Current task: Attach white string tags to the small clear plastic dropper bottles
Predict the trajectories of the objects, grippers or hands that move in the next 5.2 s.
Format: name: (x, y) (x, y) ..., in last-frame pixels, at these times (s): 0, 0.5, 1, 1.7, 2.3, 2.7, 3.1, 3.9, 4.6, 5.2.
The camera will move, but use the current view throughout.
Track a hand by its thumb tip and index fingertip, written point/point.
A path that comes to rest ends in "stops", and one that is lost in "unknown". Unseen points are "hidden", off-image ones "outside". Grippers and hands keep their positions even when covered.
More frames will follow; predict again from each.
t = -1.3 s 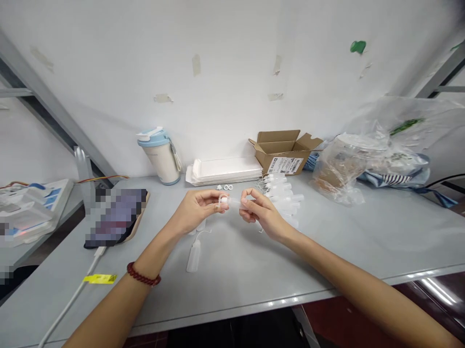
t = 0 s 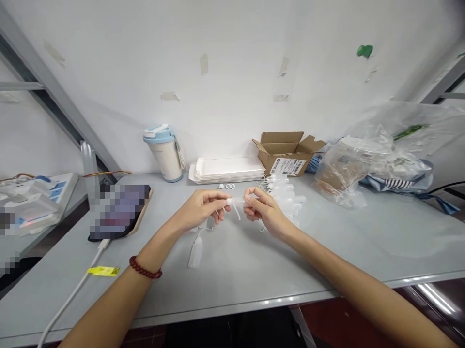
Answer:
small clear dropper bottle: (239, 202) (236, 203) (238, 201) (240, 198) (241, 202) (248, 190) (276, 176) hidden hidden hidden
small clear dropper bottle: (195, 252) (195, 252) (195, 252) (195, 252) (195, 252) (195, 252) (195, 252) (195, 252) (213, 248) (232, 203)
small white bottle cap: (221, 186) (221, 186) (221, 186) (221, 186) (221, 186) (221, 186) (222, 186) (223, 187) (208, 190) (221, 198)
left hand: (231, 202)/(235, 204) (231, 192)/(226, 214) (235, 200)/(230, 202) (237, 200)/(235, 209) (234, 204)/(229, 217) (232, 201)/(233, 197) (220, 189)/(224, 186) (221, 190)/(227, 193) (212, 189)/(211, 187) (222, 198)/(225, 201)
right hand: (244, 195)/(248, 200) (244, 199)/(244, 204) (245, 194)/(246, 199) (248, 193)/(245, 195) (247, 194)/(255, 212) (256, 184)/(258, 196) (282, 177)/(276, 173) (213, 256)/(205, 236) (206, 266)/(209, 250) (236, 213)/(232, 211)

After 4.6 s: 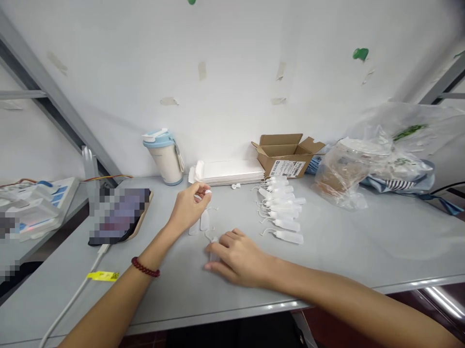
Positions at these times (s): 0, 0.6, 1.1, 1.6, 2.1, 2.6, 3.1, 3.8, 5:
small clear dropper bottle: (213, 251) (232, 205) (244, 206) (242, 205) (233, 204) (236, 209) (238, 208) (237, 208) (234, 206)
small white bottle cap: (208, 192) (219, 201) (227, 208) (235, 216) (220, 197) (227, 205) stops
left hand: (211, 192)/(211, 190) (221, 200)/(224, 204) (266, 304)/(274, 291) (238, 219)/(239, 215) (222, 193)/(220, 193) (230, 199)/(228, 202) (229, 201)/(228, 197) (230, 205)/(227, 191) (228, 198)/(220, 217)
right hand: (205, 270)/(208, 254) (236, 216)/(231, 214) (241, 206)/(241, 204) (241, 203)/(243, 201) (238, 204)/(242, 203) (238, 207)/(239, 205) (240, 205)/(242, 206) (240, 201)/(241, 208) (240, 211)/(237, 212)

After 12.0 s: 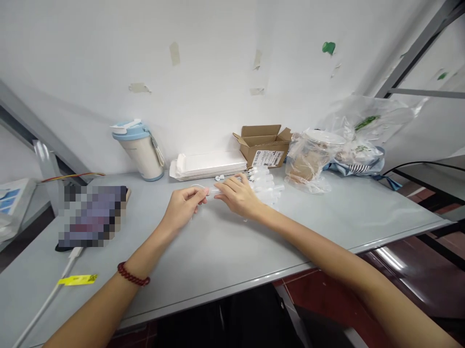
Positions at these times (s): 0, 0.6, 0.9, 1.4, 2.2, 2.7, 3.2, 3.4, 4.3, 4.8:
small clear dropper bottle: (214, 192) (243, 172) (256, 171) hidden hidden hidden hidden hidden hidden hidden
small clear dropper bottle: hidden hidden (187, 213) (187, 213) (189, 211) (215, 206) (228, 185) (243, 168) (232, 175) (229, 177)
small white bottle cap: (220, 181) (235, 171) (250, 172) hidden hidden hidden hidden hidden hidden hidden
small white bottle cap: (217, 178) (217, 178) (217, 178) (217, 178) (217, 178) (217, 178) (217, 178) (217, 178) (219, 177) (206, 186)
left hand: (210, 189)/(207, 203) (206, 189)/(207, 195) (188, 184)/(191, 186) (184, 192)/(186, 195) (183, 211)/(183, 209) (184, 205)/(185, 203) (180, 188)/(182, 194) (191, 184)/(193, 185) (220, 184)/(221, 186) (212, 184)/(206, 192)
right hand: (214, 196)/(214, 191) (244, 175)/(239, 172) (258, 173)/(254, 170) (234, 180)/(232, 176) (188, 216)/(191, 207) (214, 210)/(212, 202) (225, 187)/(224, 179) (241, 170)/(242, 164) (231, 178)/(232, 170) (231, 178)/(229, 177)

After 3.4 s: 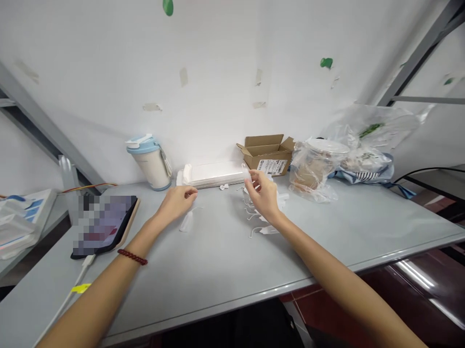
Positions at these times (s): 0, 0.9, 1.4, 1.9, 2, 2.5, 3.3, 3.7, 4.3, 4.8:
small clear dropper bottle: (248, 178) (237, 184) (234, 186) (226, 195) (223, 196) (225, 200) (229, 201) (229, 201) (231, 204) (226, 202)
small white bottle cap: (222, 188) (225, 186) (212, 195) (214, 195) (215, 196) (215, 198) (220, 201) (220, 201) (222, 204) (220, 201)
left hand: (197, 194)/(200, 194) (225, 193)/(226, 194) (218, 193)/(211, 201) (219, 194)/(215, 200) (218, 194)/(216, 197) (219, 195)/(214, 207) (223, 199)/(221, 206) (225, 202)/(224, 201) (229, 204)/(225, 207) (226, 203)/(219, 199)
right hand: (246, 179)/(246, 174) (236, 187)/(237, 179) (236, 188)/(234, 186) (229, 194)/(227, 197) (228, 195)/(227, 197) (230, 192)/(228, 200) (232, 189)/(231, 199) (232, 189)/(232, 200) (231, 193)/(230, 203) (228, 197)/(228, 203)

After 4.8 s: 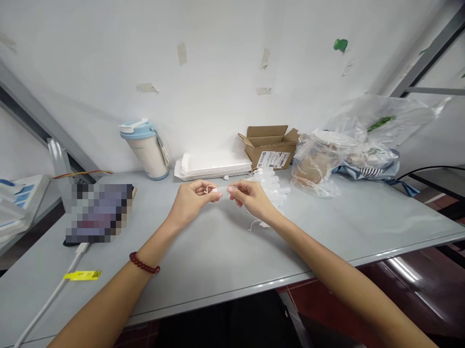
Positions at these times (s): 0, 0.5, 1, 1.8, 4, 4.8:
small white bottle cap: (226, 178) (226, 178) (226, 178) (226, 178) (225, 175) (187, 185)
left hand: (225, 194)/(218, 190) (222, 184)/(222, 197) (223, 187)/(223, 194) (224, 188)/(219, 205) (222, 182)/(227, 182) (188, 187)/(186, 192)
right hand: (228, 189)/(228, 195) (230, 187)/(228, 190) (229, 188)/(227, 191) (231, 186)/(229, 191) (265, 170)/(261, 168) (218, 208)/(213, 203)

